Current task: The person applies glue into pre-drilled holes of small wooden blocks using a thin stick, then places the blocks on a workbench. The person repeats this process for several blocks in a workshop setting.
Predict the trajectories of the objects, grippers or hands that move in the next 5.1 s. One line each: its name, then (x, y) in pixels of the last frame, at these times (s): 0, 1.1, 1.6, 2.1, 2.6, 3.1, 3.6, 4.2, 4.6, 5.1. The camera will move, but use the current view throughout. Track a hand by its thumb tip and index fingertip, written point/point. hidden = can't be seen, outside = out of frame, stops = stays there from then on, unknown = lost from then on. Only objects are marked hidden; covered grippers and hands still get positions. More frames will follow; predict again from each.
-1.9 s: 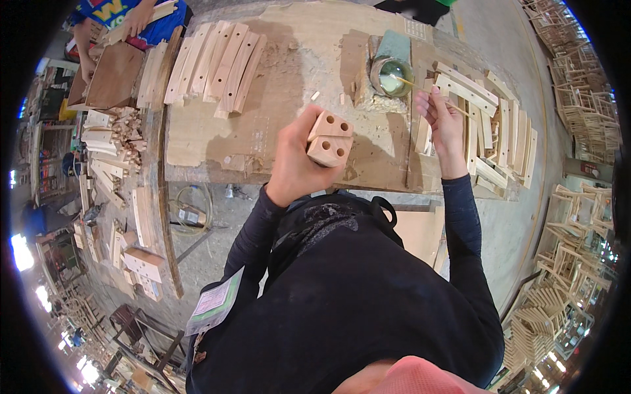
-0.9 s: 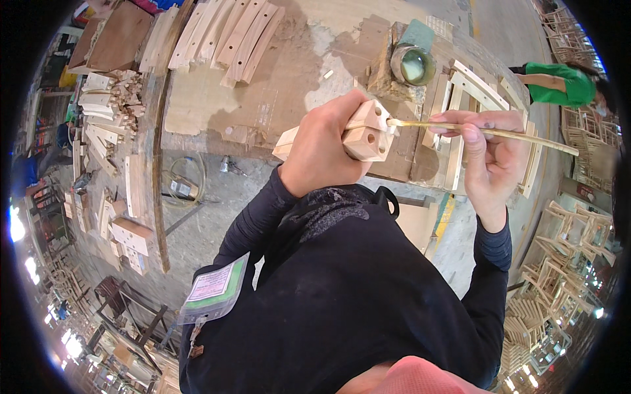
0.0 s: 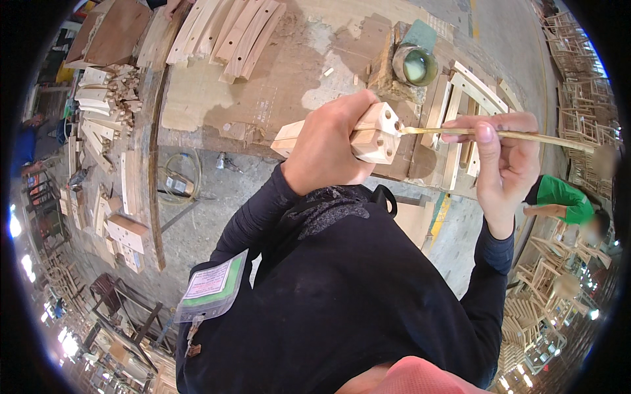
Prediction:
thin wooden glue stick: (499, 134) (499, 134) (491, 157) (489, 160) (495, 159) (488, 146) (489, 157) (492, 161) (488, 149) (495, 155)
right hand: (480, 127)/(484, 118) (479, 127)/(487, 119) (465, 150)/(472, 143) (460, 152)/(465, 149) (481, 151)/(490, 145) (453, 138)/(462, 134) (464, 144)/(470, 140) (468, 155)/(482, 142) (453, 147)/(458, 137) (461, 146)/(474, 136)

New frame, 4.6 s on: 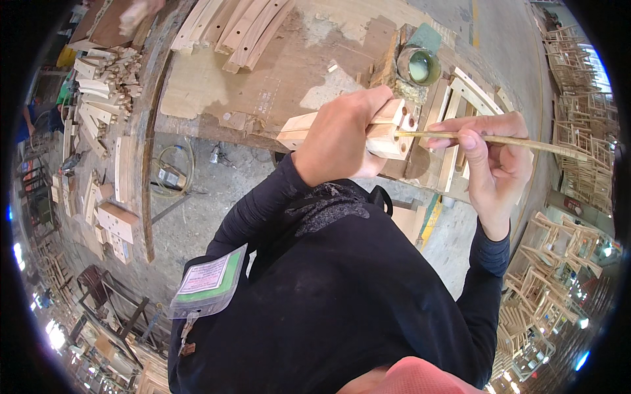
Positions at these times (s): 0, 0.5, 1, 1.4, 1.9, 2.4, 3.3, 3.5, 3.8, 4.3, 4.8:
thin wooden glue stick: (493, 139) (499, 146) (533, 135) (448, 141) (422, 122) (402, 103) (460, 91) (451, 89) (445, 96) (453, 97) (485, 109)
pair of drilled wooden blocks: (352, 130) (351, 124) (359, 93) (342, 83) (392, 95) (370, 110) (336, 97) (335, 99) (344, 102) (338, 103) (343, 112)
left hand: (386, 139)/(391, 117) (387, 134)/(392, 114) (370, 112)/(374, 82) (294, 40)/(306, 28) (356, 112)/(356, 111) (394, 127)/(375, 93) (363, 108)/(355, 77) (361, 110)/(352, 78) (361, 112)/(357, 81) (358, 112)/(356, 89) (367, 123)/(367, 95)
right hand: (460, 136)/(464, 127) (467, 136)/(479, 128) (540, 141)/(528, 127) (420, 132)/(433, 94) (374, 102)/(398, 74) (380, 123)/(381, 91) (451, 83)/(448, 83) (439, 84)/(441, 86) (434, 89)/(432, 87) (448, 90)/(444, 88) (480, 105)/(475, 99)

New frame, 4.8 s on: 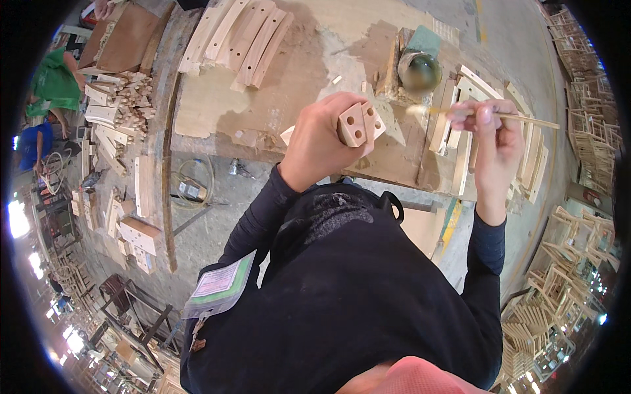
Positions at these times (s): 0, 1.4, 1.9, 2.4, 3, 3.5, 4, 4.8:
thin wooden glue stick: (485, 114) (486, 137) (480, 131) (483, 133) (474, 143) (472, 148) (471, 155) (472, 156)
pair of drilled wooden blocks: (343, 128) (339, 136) (339, 142) (341, 146) (342, 148) (338, 145) stops
left hand: (368, 137)/(366, 109) (374, 150)/(376, 110) (378, 155)/(379, 117) (380, 159)/(381, 121) (383, 158)/(387, 125) (382, 156)/(382, 123) stops
right hand: (480, 111)/(475, 104) (453, 131)/(453, 126) (436, 126)/(440, 117) (450, 130)/(451, 122) (425, 139)/(433, 132) (429, 142)/(437, 132) (431, 150)/(443, 139) (425, 149)/(442, 143)

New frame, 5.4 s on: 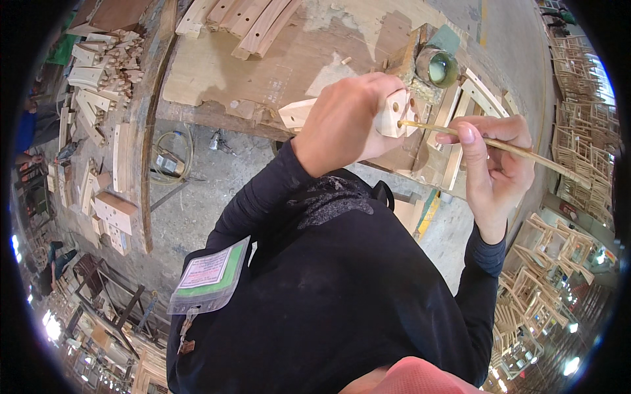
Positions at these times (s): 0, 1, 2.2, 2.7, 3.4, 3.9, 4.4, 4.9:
thin wooden glue stick: (497, 143) (511, 186) (480, 98) (505, 151) (454, 161) (448, 174) (438, 170) (433, 179)
pair of drilled wooden blocks: (354, 115) (268, 15) (287, 22) stops
pair of drilled wooden blocks: (485, 96) (485, 96) (480, 98) (514, 133) (456, 150) (451, 155) (445, 142) (446, 135)
left hand: (398, 133)/(403, 102) (316, 7)/outside (328, 136)/(331, 119) (434, 170)/(444, 141) (454, 165)/(462, 114) (450, 179)/(455, 117) (452, 154)/(440, 120) (456, 163)/(451, 116)
right hand: (456, 127)/(463, 126) (520, 198)/(515, 197) (477, 96)/(482, 85) (494, 144)/(510, 135) (426, 168)/(441, 147) (427, 163)/(436, 147) (416, 156)/(428, 137) (417, 159)/(430, 136)

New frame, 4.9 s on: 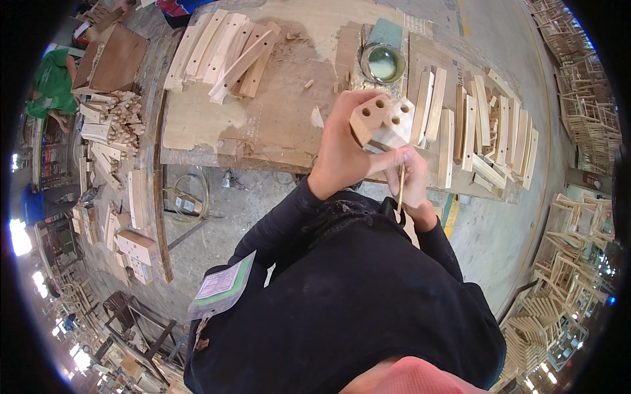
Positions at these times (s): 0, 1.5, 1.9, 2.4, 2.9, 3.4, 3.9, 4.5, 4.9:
thin wooden glue stick: (402, 177) (436, 101) (428, 84) (425, 83) (426, 80) (457, 90) (454, 121) (452, 117) (452, 116)
pair of drilled wooden blocks: (383, 126) (342, 129) (343, 137) (339, 135) (332, 132) (334, 137) (338, 141) stops
left hand: (407, 153)/(385, 105) (360, 134)/(347, 113) (363, 148)/(350, 120) (356, 144)/(343, 117) (353, 140)/(340, 115) (359, 145)/(347, 118) (366, 147)/(354, 118) stops
right hand: (382, 160)/(388, 134) (430, 92)/(427, 87) (411, 79)/(414, 76) (415, 78)/(411, 75) (425, 77)/(420, 76) (461, 86)/(459, 85) (424, 124)/(436, 114) stops

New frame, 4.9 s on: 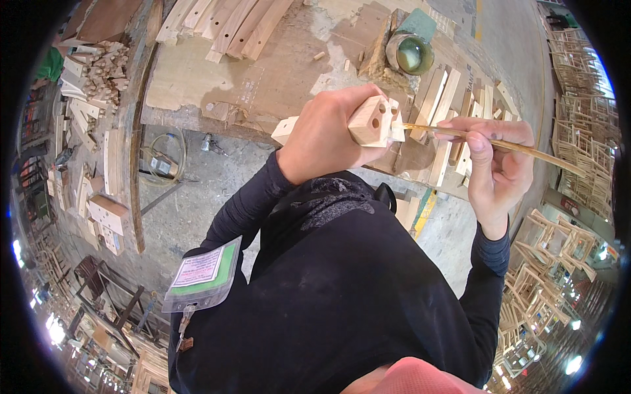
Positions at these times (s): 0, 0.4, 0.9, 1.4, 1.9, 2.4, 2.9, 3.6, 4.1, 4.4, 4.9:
thin wooden glue stick: (495, 142) (502, 133) (497, 134) (503, 138) (500, 140) (504, 142) (494, 150) (501, 150) (543, 151) (447, 134) (430, 120)
pair of drilled wooden blocks: (348, 125) (349, 129) (349, 132) (348, 131) (349, 133) (348, 134) (349, 132) (349, 127) (308, 92) (362, 121) (392, 120)
left hand: (382, 142)/(381, 109) (385, 145)/(385, 114) (385, 147)/(385, 116) (384, 147)/(385, 114) (393, 158)/(393, 119) (392, 156)/(392, 118) (392, 148)/(390, 117) (392, 141)/(389, 111) (292, 39)/(293, 42) (282, 48)/(305, 61) (378, 142)/(346, 74)
right hand: (468, 136)/(481, 129) (483, 124)/(492, 117) (478, 127)/(482, 117) (484, 131)/(496, 123) (473, 129)/(483, 121) (489, 133)/(497, 126) (467, 140)/(478, 133) (470, 139)/(487, 137) (541, 144)/(532, 123) (383, 167)/(422, 110) (371, 147)/(406, 89)

